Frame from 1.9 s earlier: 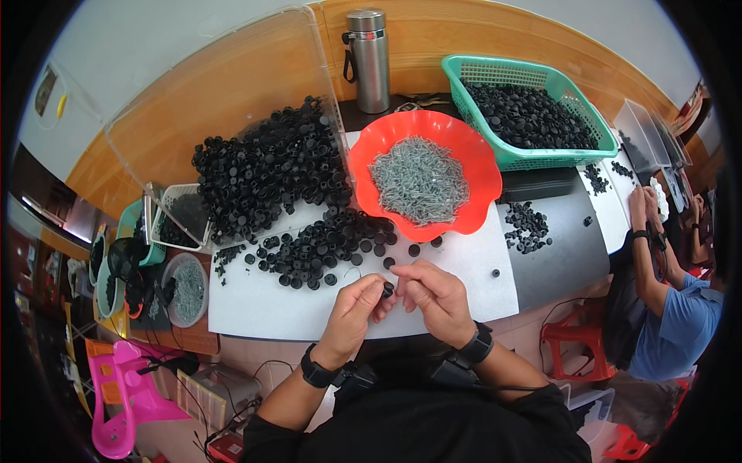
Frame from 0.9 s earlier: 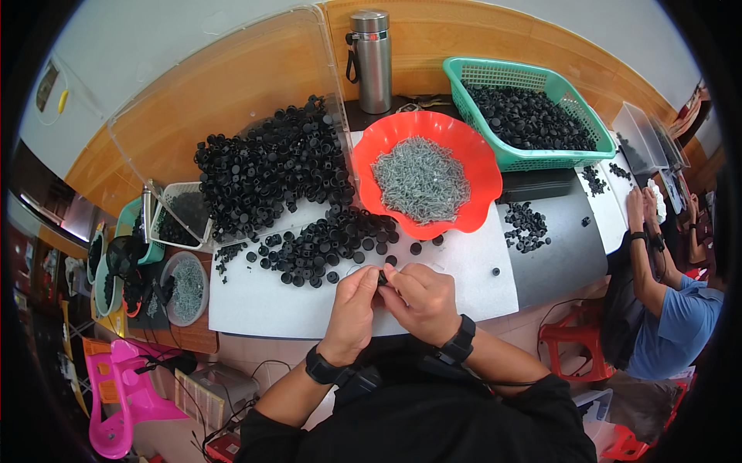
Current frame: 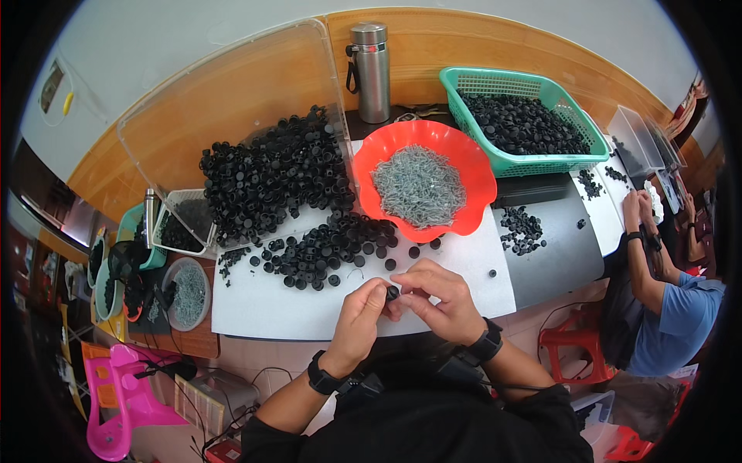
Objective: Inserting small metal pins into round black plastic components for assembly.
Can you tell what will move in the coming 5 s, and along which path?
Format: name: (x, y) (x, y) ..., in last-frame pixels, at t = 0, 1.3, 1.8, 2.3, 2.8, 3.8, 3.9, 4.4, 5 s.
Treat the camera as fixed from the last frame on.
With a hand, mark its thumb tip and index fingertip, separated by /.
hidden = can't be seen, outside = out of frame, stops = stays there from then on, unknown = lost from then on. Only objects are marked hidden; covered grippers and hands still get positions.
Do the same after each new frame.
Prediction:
round black plastic cap: (392, 293) (394, 298) (405, 304) (404, 291) (404, 292) (404, 293) (404, 293) (403, 297) (396, 293)
left hand: (379, 283)/(400, 295) (390, 287)/(401, 300) (401, 289)/(399, 303) (395, 286)/(402, 299) (395, 282)/(397, 296) (391, 280)/(406, 297) (392, 284)/(407, 296) (401, 305)/(405, 285) (391, 301)/(397, 281)
right hand: (403, 300)/(396, 280) (395, 305)/(408, 296) (407, 314)/(416, 301) (404, 294)/(410, 292) (407, 281)/(411, 289) (415, 296)/(410, 285) stops

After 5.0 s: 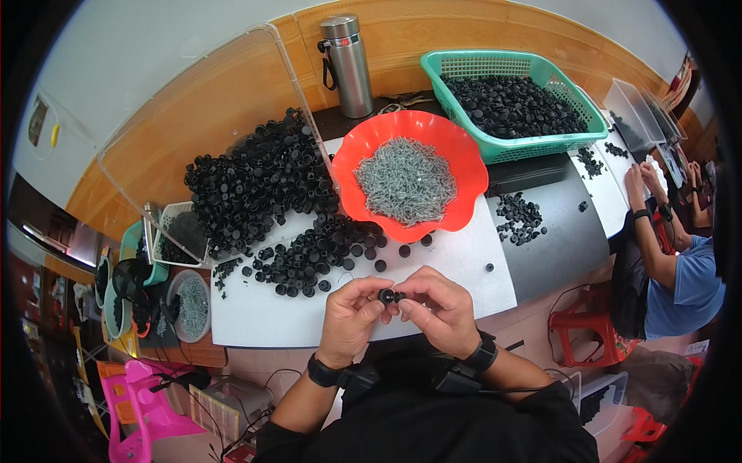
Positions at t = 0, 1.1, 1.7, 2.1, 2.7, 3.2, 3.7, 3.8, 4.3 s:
round black plastic cap: (386, 296) (393, 294) (392, 294) (398, 295) (400, 295) (394, 290) (417, 263) hidden hidden
left hand: (382, 305)/(388, 283) (392, 302)/(399, 280) (392, 303)/(399, 281) (396, 303)/(404, 281) (400, 301)/(405, 282) (393, 296)/(401, 280) (384, 292)/(396, 280) (377, 291)/(391, 280) (358, 295)/(362, 288)
right hand: (405, 304)/(398, 291) (406, 303)/(409, 295) (404, 304)/(408, 295) (406, 304)/(412, 296) (406, 299)/(411, 292) (404, 292)/(409, 285) (425, 268)/(419, 248) (490, 174)/(488, 159) (437, 275)/(442, 268)

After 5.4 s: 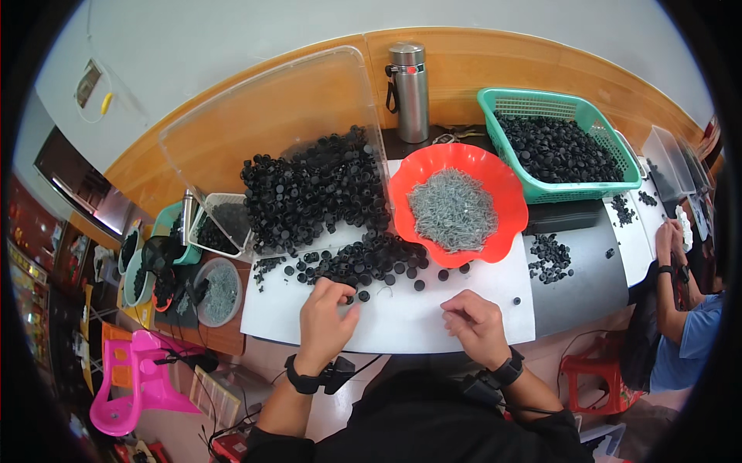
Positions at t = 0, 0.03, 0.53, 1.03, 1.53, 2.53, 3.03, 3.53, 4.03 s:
round black plastic cap: (364, 296) (364, 296) (364, 296) (364, 296) (364, 296) (364, 296) (364, 296) (374, 302) (419, 316)
small black plastic insert: (344, 300) (345, 300) (372, 298) (410, 317) (412, 320) (421, 322) (424, 319) (436, 315) (434, 323)
small metal pin: hidden hidden (440, 309) (416, 312) (418, 314) (421, 318) (420, 320) (432, 314) (430, 323)
left hand: (360, 306)/(353, 293) (361, 309)/(354, 297) (373, 307)/(370, 294) (414, 323)/(411, 312) (418, 324)/(414, 314) (412, 322)/(418, 318) (416, 323)/(420, 313) (377, 305)/(371, 292) (412, 319)/(417, 302)
right hand: (448, 318)/(446, 310) (448, 317)/(446, 310) (446, 316)/(444, 310) (421, 314)/(421, 306) (423, 317)/(422, 313) (421, 331)/(427, 321) (427, 327)/(433, 318) (436, 323)/(438, 313) (436, 331)/(437, 319)

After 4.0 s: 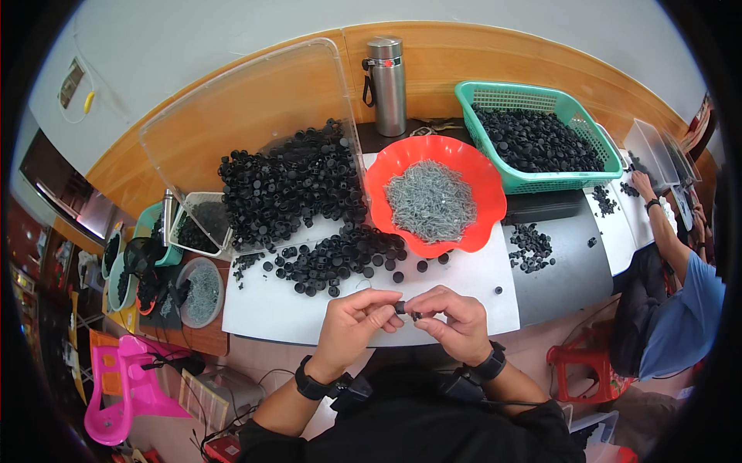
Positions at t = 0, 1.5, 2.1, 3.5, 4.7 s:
round black plastic cap: (399, 307) (411, 318) (413, 317) (391, 293) hidden
left hand: (393, 311)/(397, 294) (396, 330)/(401, 310) (400, 327)/(407, 309) (385, 299)/(390, 285) (333, 310)/(336, 306)
right hand: (418, 322)/(418, 310) (412, 329)/(414, 322) (421, 324)/(422, 320) (397, 297)/(404, 294) (457, 294)/(457, 285)

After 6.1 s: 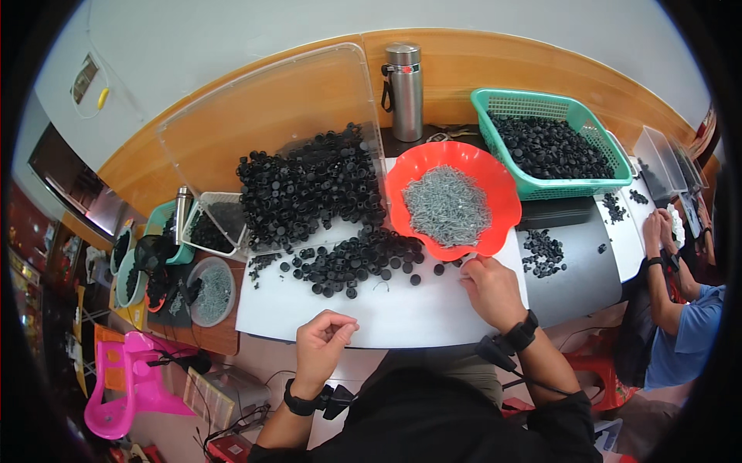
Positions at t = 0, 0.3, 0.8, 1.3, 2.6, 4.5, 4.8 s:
round black plastic cap: (351, 293) (351, 293) (351, 293) (351, 293) (351, 293) (351, 289) (396, 311)
small black plastic insert: hidden hidden (351, 288) (364, 315) (405, 322) (440, 308) (417, 320)
small metal pin: hidden hidden (472, 280) (448, 296) (409, 319) (434, 308) (413, 321)
left hand: (353, 327)/(355, 323) (345, 306)/(342, 299) (352, 296)/(351, 284) (364, 296)/(361, 289) (404, 324)/(406, 313) (355, 297)/(347, 287) (397, 319)/(393, 304)
right hand: (466, 282)/(469, 276) (465, 287)/(472, 282) (475, 284)/(478, 280) (458, 301)/(456, 298) (419, 323)/(418, 318) (441, 318)/(445, 306) (422, 327)/(422, 314)

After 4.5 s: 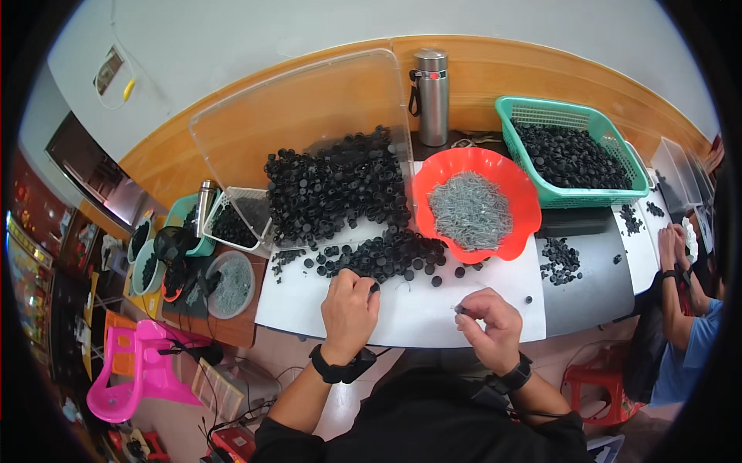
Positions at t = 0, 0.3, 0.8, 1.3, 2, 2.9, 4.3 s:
round black plastic cap: (374, 287) (418, 309) (437, 309) (437, 314) (442, 314) (445, 314) hidden
small black plastic insert: (460, 309) (438, 319) (451, 317) (442, 319) hidden hidden hidden
small metal pin: (454, 309) (433, 320) (444, 319) hidden hidden hidden hidden
left hand: (377, 295)/(370, 285) (418, 318)/(415, 303) (428, 315)/(434, 300) (423, 319)/(431, 304) (433, 320)/(441, 305) (440, 320)/(447, 305) (404, 310)/(410, 307)
right hand: (460, 319)/(465, 307) (442, 327)/(443, 314) (453, 325)/(454, 311) (443, 325)/(445, 316) (450, 320)/(449, 316) (451, 317)/(454, 313) (548, 232)/(549, 222)

